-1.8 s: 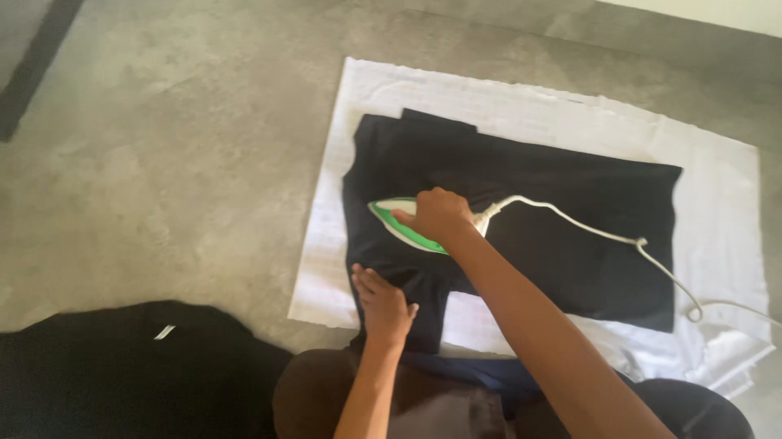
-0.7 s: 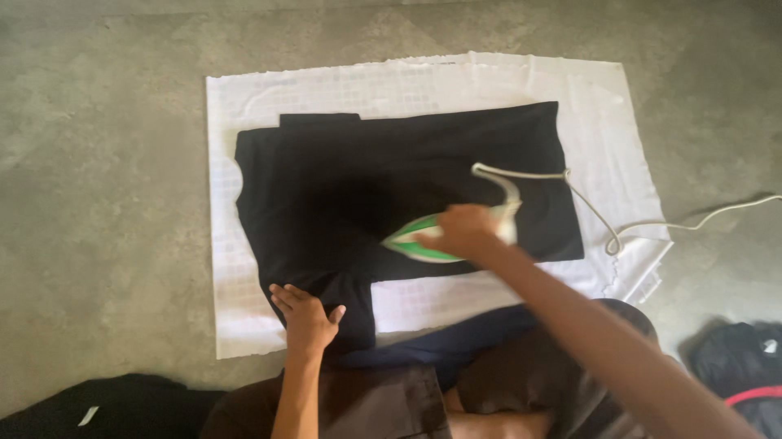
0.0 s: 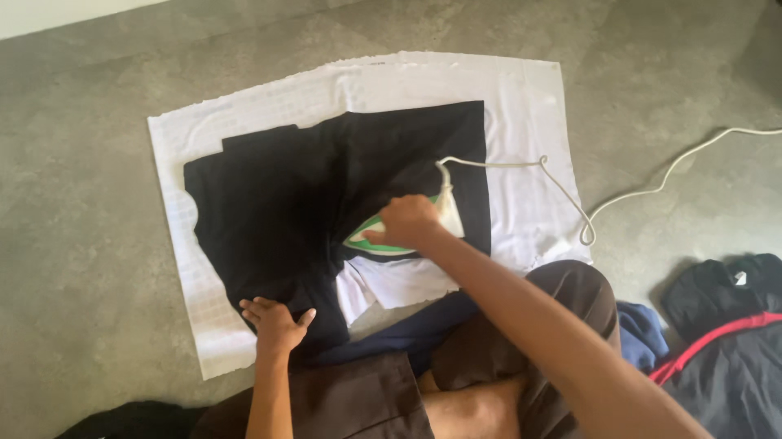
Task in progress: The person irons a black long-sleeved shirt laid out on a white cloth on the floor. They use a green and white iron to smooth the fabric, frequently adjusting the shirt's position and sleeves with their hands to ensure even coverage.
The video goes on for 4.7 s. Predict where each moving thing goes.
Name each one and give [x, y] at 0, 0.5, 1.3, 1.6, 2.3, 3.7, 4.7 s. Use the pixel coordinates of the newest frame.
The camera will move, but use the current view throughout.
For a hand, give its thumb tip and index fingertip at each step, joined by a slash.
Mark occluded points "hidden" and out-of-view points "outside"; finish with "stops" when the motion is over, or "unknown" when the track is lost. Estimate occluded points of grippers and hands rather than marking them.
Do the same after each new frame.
green and white iron: [406, 228] [475, 175] [486, 151] [380, 210] [457, 172] [359, 228] [364, 208]
black long-sleeved shirt: [336, 195] [353, 194] [354, 201] stops
left hand: [312, 313]/[257, 300] [405, 253]/[395, 227] [422, 225]/[427, 215] [239, 261]/[227, 239] [241, 267]/[221, 243] [241, 269]/[235, 241] [256, 261]/[235, 239]
right hand: [367, 239]/[399, 227] [446, 171]/[479, 170] [460, 144]/[491, 145] [342, 218]/[379, 211] [423, 169]/[462, 168] [328, 243]/[365, 233] [325, 209]/[368, 204]

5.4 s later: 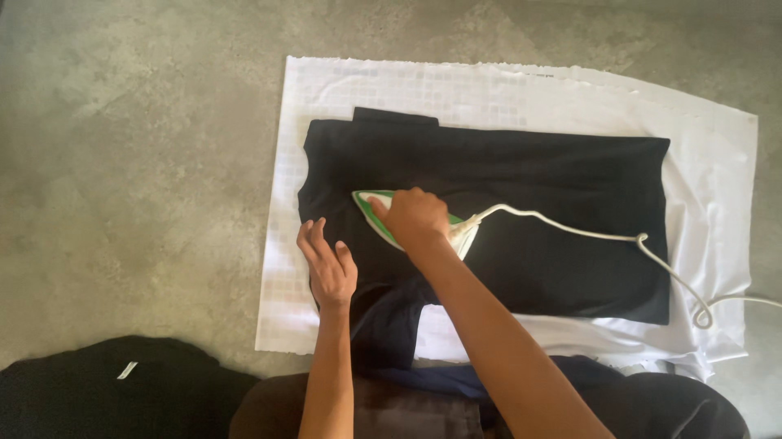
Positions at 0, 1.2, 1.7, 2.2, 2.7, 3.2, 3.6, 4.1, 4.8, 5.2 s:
green and white iron: [411, 223] [468, 244] [623, 264] [598, 257] [572, 256] [572, 269] [552, 276] [567, 273] [573, 272] [573, 277]
black long-sleeved shirt: [477, 219] [477, 219] [477, 219] [487, 222] [486, 219] [464, 218] [473, 201] [471, 202] [490, 195] [477, 184]
left hand: [338, 242]/[324, 217] [358, 241]/[348, 216] [352, 204]/[349, 201] [360, 120]/[364, 120] outside [550, 143]/[556, 116] [597, 157]/[597, 159] [610, 204]/[618, 188] [645, 179]/[635, 157] [641, 120]/[659, 103]
right hand: [368, 205]/[404, 215] [430, 239]/[474, 248] [596, 240]/[631, 247] [604, 242]/[623, 274] [604, 250]/[593, 278] [572, 267]/[591, 279] [539, 274]/[572, 289] [540, 274]/[583, 292] [539, 274]/[584, 293] [538, 279]/[569, 296]

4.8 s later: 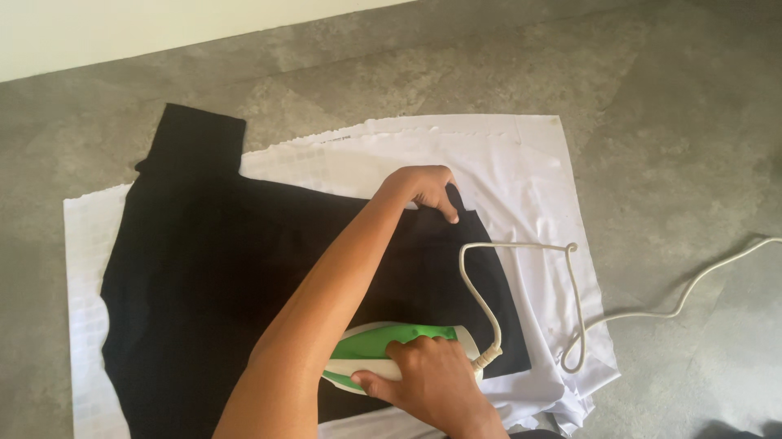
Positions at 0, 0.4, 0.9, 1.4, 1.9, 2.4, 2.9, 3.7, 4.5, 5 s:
green and white iron: [397, 359] [404, 361] [471, 309] [568, 297] [566, 279] [484, 312] [308, 385] [228, 263] [295, 234] [197, 260]
black long-sleeved shirt: [299, 293] [300, 274] [308, 286] [311, 289] [308, 322] [314, 310] [308, 303] stops
left hand: [456, 225]/[454, 195] [457, 152]/[462, 135] [343, 215]/[344, 208] [503, 354]/[502, 348] [300, 412]/[286, 389] outside [169, 398]/[163, 371] [163, 341]/[150, 303] [166, 341]/[160, 303] [169, 340]/[161, 305]
right hand: [357, 376]/[415, 378] [357, 382]/[408, 381] [454, 304]/[481, 320] [586, 262]/[598, 328] [578, 246]/[582, 283] [476, 279]/[511, 320] [275, 383]/[321, 359] [187, 242]/[228, 237] [245, 219]/[301, 209] [138, 258]/[203, 243]

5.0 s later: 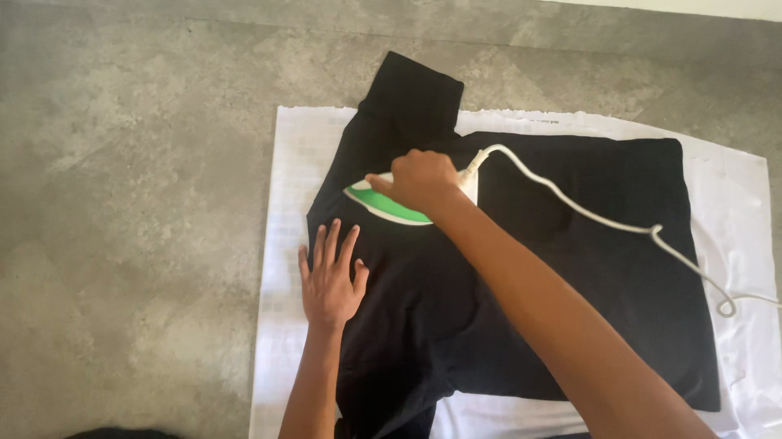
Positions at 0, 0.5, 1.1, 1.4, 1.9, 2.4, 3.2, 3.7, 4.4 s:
green and white iron: [411, 195] [440, 180] [614, 192] [548, 196] [567, 196] [478, 225] [612, 243] [467, 250] [456, 285]
left hand: [357, 262]/[356, 228] [357, 262]/[355, 228] [354, 268]/[352, 231] [358, 265]/[363, 230] [355, 264]/[362, 231] [360, 266]/[368, 242] [360, 267]/[355, 245] [346, 265]/[348, 230] [338, 256]/[343, 227]
right hand: [370, 177]/[410, 181] [399, 165]/[443, 172] [580, 167]/[608, 180] [513, 173]/[544, 188] [538, 168]/[564, 189] [438, 201]/[459, 216] [598, 222]/[621, 240] [429, 237]/[451, 244] [412, 280]/[447, 287]

